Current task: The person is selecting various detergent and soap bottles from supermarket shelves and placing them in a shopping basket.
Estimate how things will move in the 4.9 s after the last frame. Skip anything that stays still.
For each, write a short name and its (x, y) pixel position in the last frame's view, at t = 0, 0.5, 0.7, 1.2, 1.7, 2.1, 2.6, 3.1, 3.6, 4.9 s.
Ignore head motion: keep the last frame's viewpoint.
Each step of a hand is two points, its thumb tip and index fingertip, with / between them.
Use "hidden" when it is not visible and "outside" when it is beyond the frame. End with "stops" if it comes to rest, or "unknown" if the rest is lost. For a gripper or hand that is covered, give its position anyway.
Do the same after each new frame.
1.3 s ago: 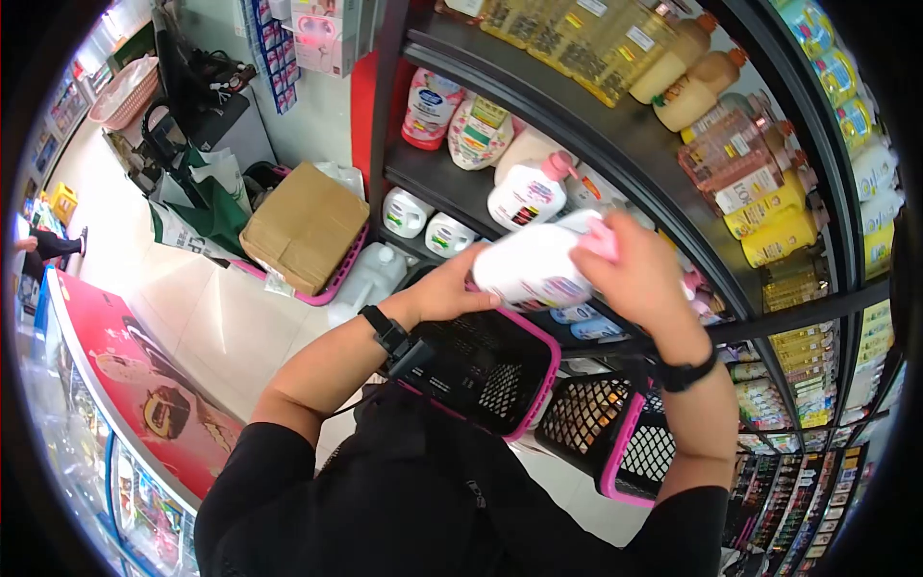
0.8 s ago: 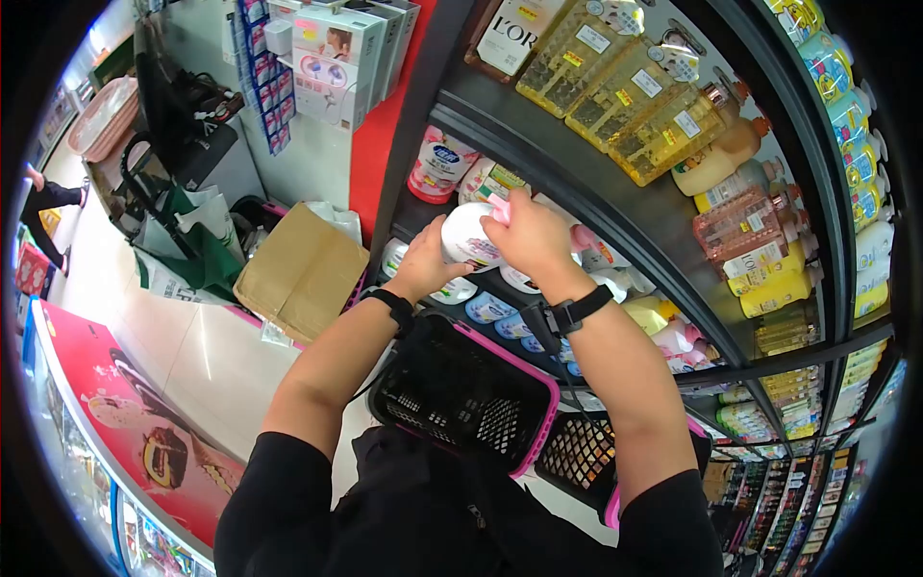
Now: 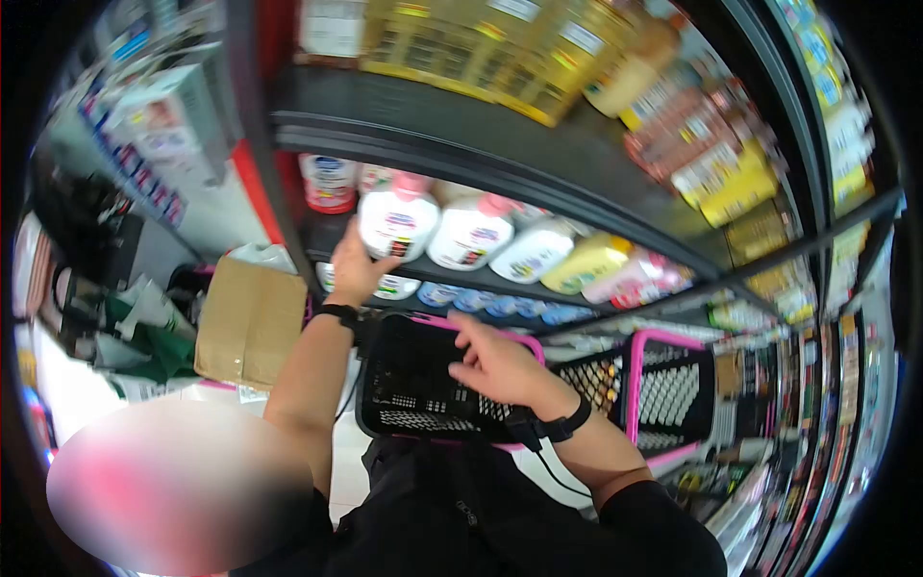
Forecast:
pink bottle with gold cap: hidden (614, 432) (614, 432) (614, 432) hidden hidden hidden (736, 415) (677, 437) (340, 321)
left hand: (394, 262)/(361, 217) (385, 262)/(353, 230) (384, 359)/(371, 351) (413, 493)/(407, 497) (441, 517)/(434, 520) (437, 503)/(431, 505) (437, 497)/(427, 501) (625, 419)/(617, 382) (627, 459)/(628, 416) (347, 368)/(350, 313)
right hand: (456, 370)/(456, 316) (603, 439)/(605, 414) (674, 403)/(677, 392) (604, 435)/(598, 425) (595, 438)/(596, 435) (590, 434)/(591, 431) (614, 430)/(614, 425) (735, 417)/(743, 408) (696, 431)/(702, 408) (353, 295)/(386, 276)

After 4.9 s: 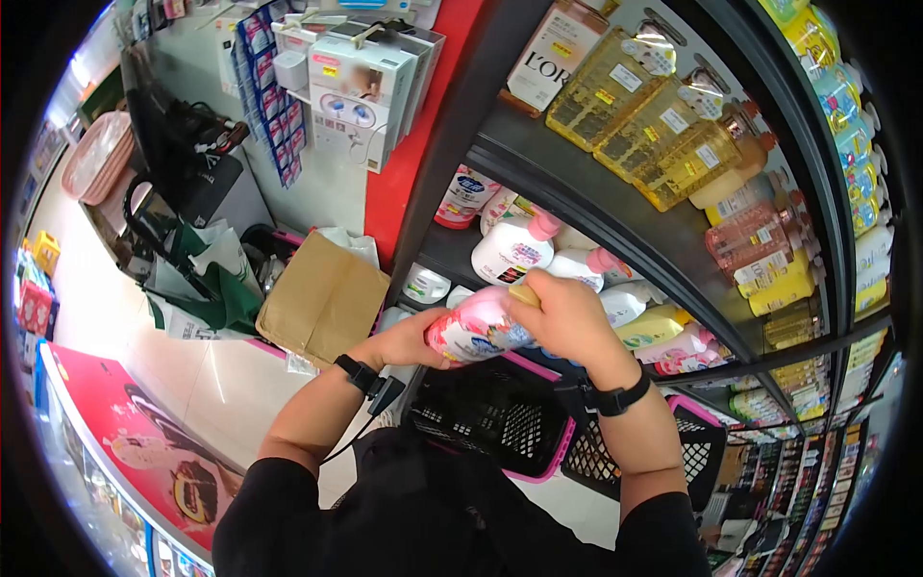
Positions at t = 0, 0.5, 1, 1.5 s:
pink bottle with gold cap: (483, 325) (466, 241) (456, 220) (452, 223)
left hand: (452, 367)/(462, 321) (443, 260)/(452, 276) (437, 244)/(445, 260) (436, 252)/(410, 210)
right hand: (506, 307)/(532, 299) (482, 229)/(507, 237) (462, 180)/(479, 173) (459, 177)/(464, 167)

